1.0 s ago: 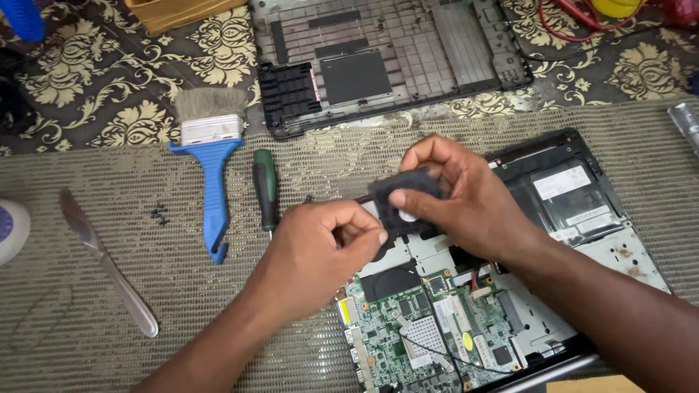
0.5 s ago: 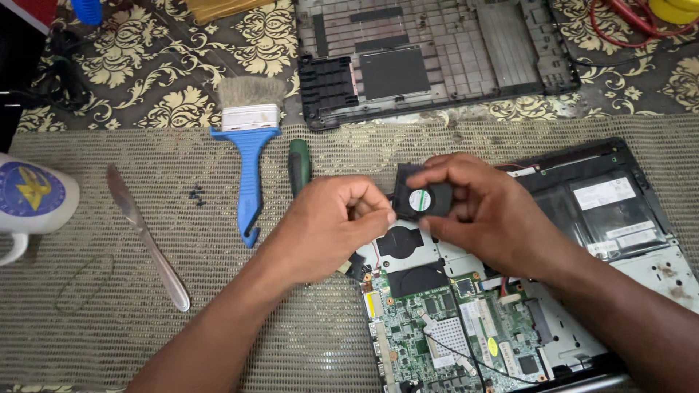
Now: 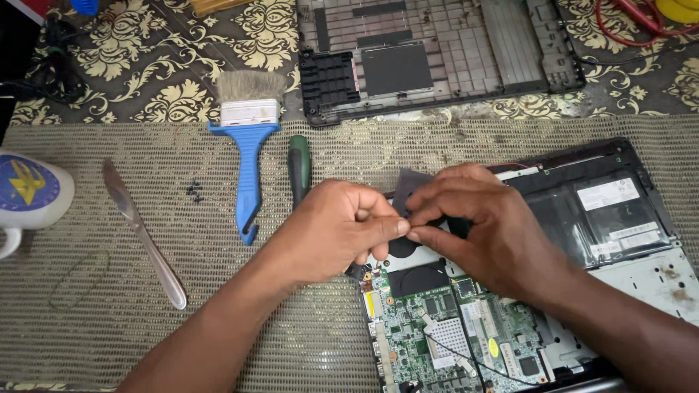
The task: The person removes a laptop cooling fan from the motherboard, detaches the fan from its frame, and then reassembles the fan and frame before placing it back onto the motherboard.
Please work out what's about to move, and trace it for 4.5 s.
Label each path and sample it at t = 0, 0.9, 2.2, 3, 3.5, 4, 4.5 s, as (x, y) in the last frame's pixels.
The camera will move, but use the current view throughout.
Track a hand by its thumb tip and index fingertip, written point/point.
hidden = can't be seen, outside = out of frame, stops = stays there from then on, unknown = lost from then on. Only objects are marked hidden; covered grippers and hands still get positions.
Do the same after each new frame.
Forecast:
black laptop cooling fan: (421, 196) (425, 202) (395, 220) (389, 220) (397, 215) stops
left hand: (406, 226)/(392, 245) (400, 227)/(399, 231) (341, 164)/(333, 183) (341, 164)/(333, 182) (361, 221)/(361, 210) (318, 205)/(317, 233) (324, 204)/(322, 232)
right hand: (408, 239)/(412, 227) (409, 225)/(414, 225) (372, 287)/(378, 282) (372, 299)/(373, 286) (383, 294)/(374, 285) (397, 280)/(382, 278) (378, 295)/(376, 286)

